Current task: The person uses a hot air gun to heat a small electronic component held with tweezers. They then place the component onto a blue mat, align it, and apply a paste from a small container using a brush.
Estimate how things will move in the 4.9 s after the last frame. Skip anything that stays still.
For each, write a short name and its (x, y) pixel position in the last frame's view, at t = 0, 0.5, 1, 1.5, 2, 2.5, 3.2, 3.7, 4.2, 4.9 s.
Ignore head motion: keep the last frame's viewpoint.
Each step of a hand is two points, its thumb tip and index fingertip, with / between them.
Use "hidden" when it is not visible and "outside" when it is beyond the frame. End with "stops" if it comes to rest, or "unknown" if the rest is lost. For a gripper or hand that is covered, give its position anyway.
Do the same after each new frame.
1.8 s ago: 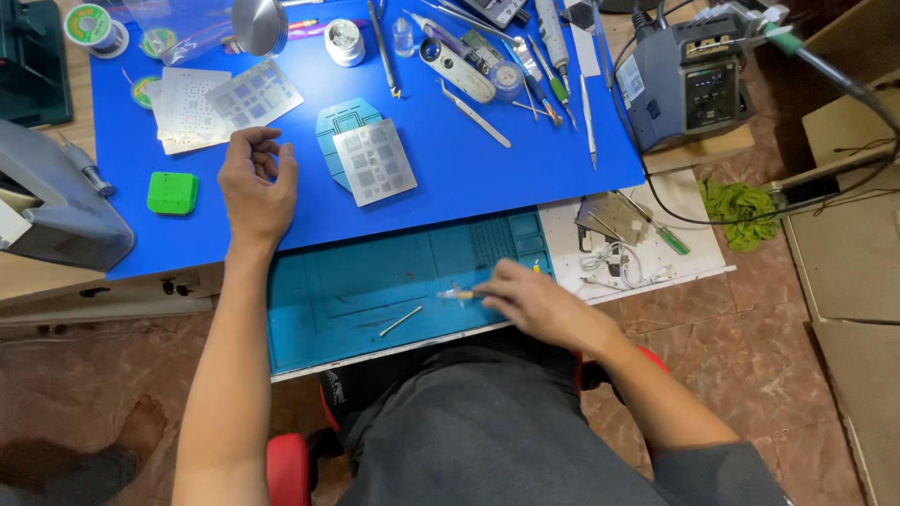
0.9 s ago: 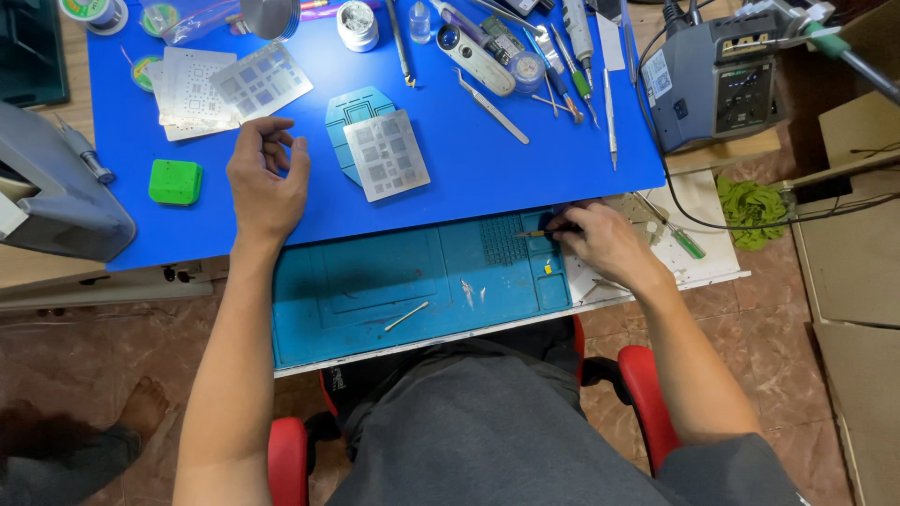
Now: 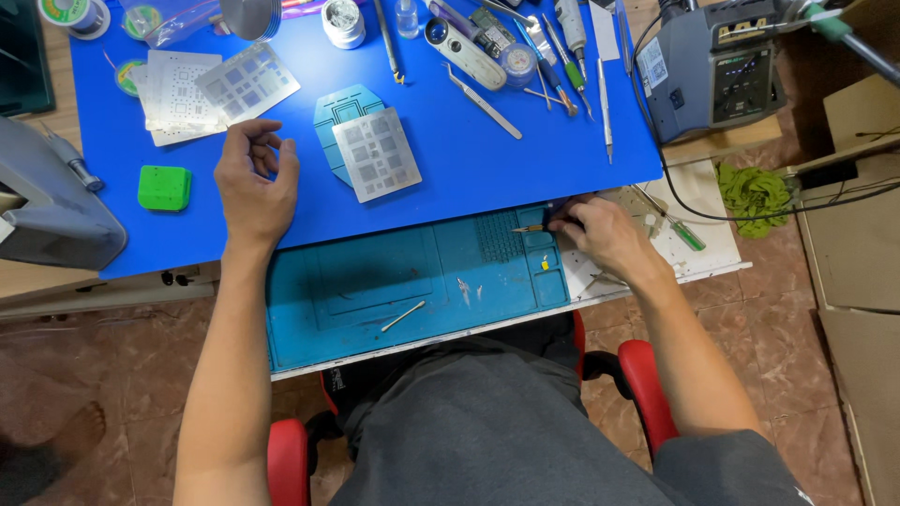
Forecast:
thin black-handled brush: (546, 228) (592, 232) (520, 312) (464, 224) hidden hidden (415, 100) (410, 100) (418, 107) (423, 118)
white drawer with teal mat: (492, 273) (492, 273) (497, 267) (421, 223) hidden hidden hidden hidden hidden hidden
round silver gooseneck lamp: (249, 11) (249, 11) (249, 11) (249, 11) (249, 11) (249, 11) (221, 5) (195, 4) (202, 11) (202, 11)
left hand: (285, 140)/(278, 128) (286, 141)/(277, 128) (291, 139)/(284, 121) (301, 145)/(298, 126) (330, 161)/(325, 137) (288, 123)/(261, 89) (230, 36)/outside (197, 28)/outside (323, 154)/(325, 138) (327, 159)/(331, 144)
right hand: (556, 225)/(561, 225) (582, 239)/(585, 235) (518, 308)/(515, 302) (460, 236)/(452, 212) (401, 116)/(371, 111) (396, 106)/(368, 107) (405, 119)/(372, 107) (391, 133)/(363, 112) (387, 134)/(362, 131) (386, 140)/(365, 138)

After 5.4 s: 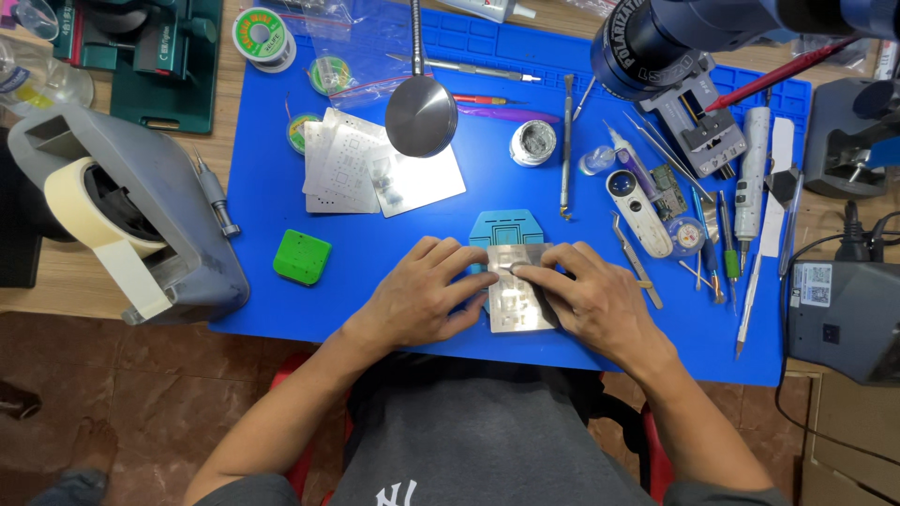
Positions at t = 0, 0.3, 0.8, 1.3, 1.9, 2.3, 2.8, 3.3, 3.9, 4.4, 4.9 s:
left hand: (485, 293)/(492, 277) (474, 274)/(481, 260) (464, 262)/(471, 255) (462, 261)/(470, 254) (462, 260)/(470, 255) (462, 260)/(469, 256) (461, 260)/(469, 255) (459, 256)/(466, 253) (458, 252)/(466, 251) (458, 255)/(465, 251) (472, 259)/(462, 253)
right hand: (539, 278)/(518, 271) (536, 278)/(519, 272) (536, 274)/(521, 268) (538, 275)/(521, 270) (541, 271)/(526, 267) (541, 274)/(526, 268) (536, 272)/(519, 267) (535, 273)/(518, 266) (532, 275)/(518, 271) (537, 260)/(520, 253) (547, 262)/(540, 253)

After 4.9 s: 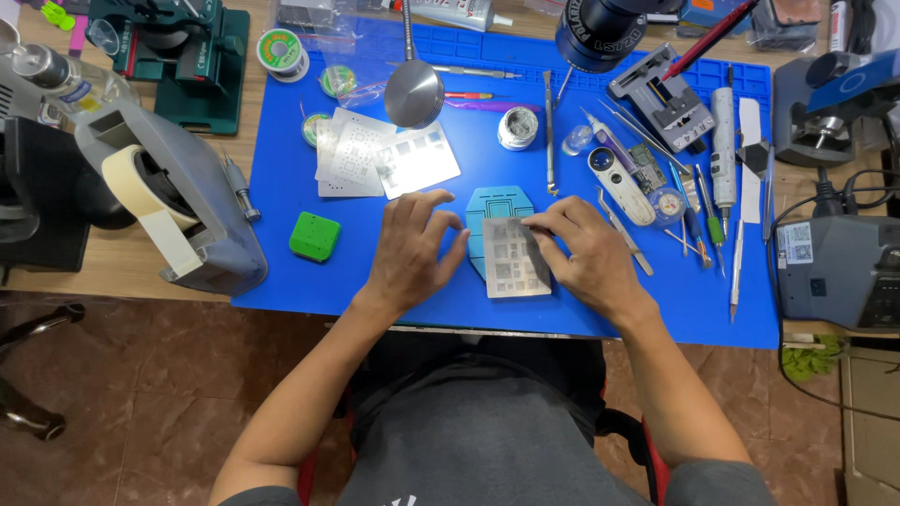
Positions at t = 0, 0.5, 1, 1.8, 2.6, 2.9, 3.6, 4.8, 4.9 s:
thin black-handled brush: (569, 231) (571, 231) (602, 238) hidden (576, 229) stops
small white jar of paste: (517, 128) (517, 128) (517, 128) (517, 128) (500, 145) (498, 153) stops
gray metal spatula tool: (548, 131) (548, 131) (548, 131) (550, 150) (610, 214) (676, 224) (630, 168) (571, 157) (572, 155)
left hand: (467, 231)/(458, 225) (463, 233)/(463, 219) (487, 260)/(496, 230) (477, 209)/(473, 180) (508, 172)/(500, 127) (508, 178)/(499, 139) (503, 177)/(498, 132) stops
right hand: (535, 229)/(527, 220) (520, 243)/(507, 242) (564, 229)/(546, 220) (557, 180)/(563, 169) (621, 261)/(618, 224) (662, 217)/(665, 208) (633, 134)/(645, 117) (523, 152)/(533, 148) (523, 152)/(531, 150)

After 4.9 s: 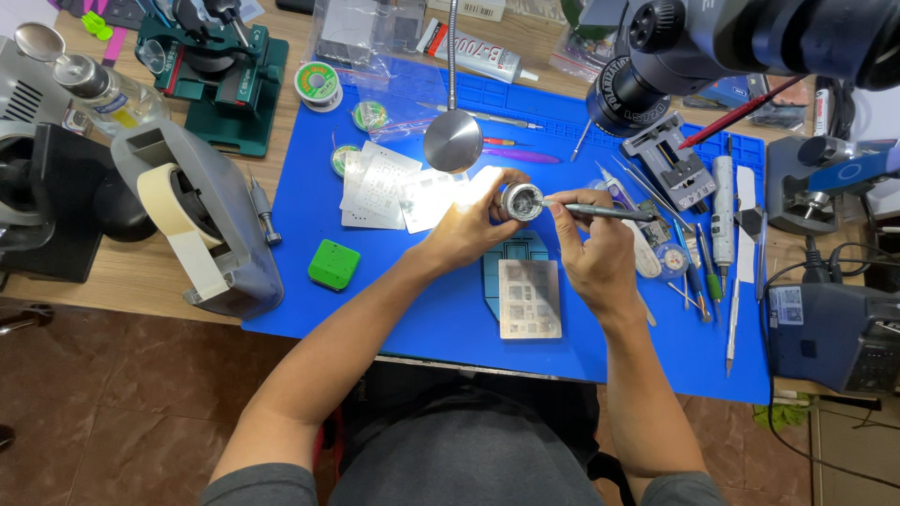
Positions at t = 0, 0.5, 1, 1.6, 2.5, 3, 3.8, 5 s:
gray metal spatula tool: (600, 211) (598, 210) (602, 206) (609, 203) (637, 323) (580, 327) (554, 327) (548, 328)
left hand: (529, 226)/(530, 181) (528, 225)/(535, 177) (526, 225)/(535, 177) (525, 223)/(534, 177) (505, 204)/(512, 173) (497, 264)/(498, 258) stops
right hand: (553, 203)/(560, 201) (553, 203)/(560, 201) (556, 199)/(560, 200) (562, 199)/(565, 201) (624, 284)/(628, 262) (542, 305)/(544, 289) (527, 299)/(524, 291) (525, 298)/(522, 295)

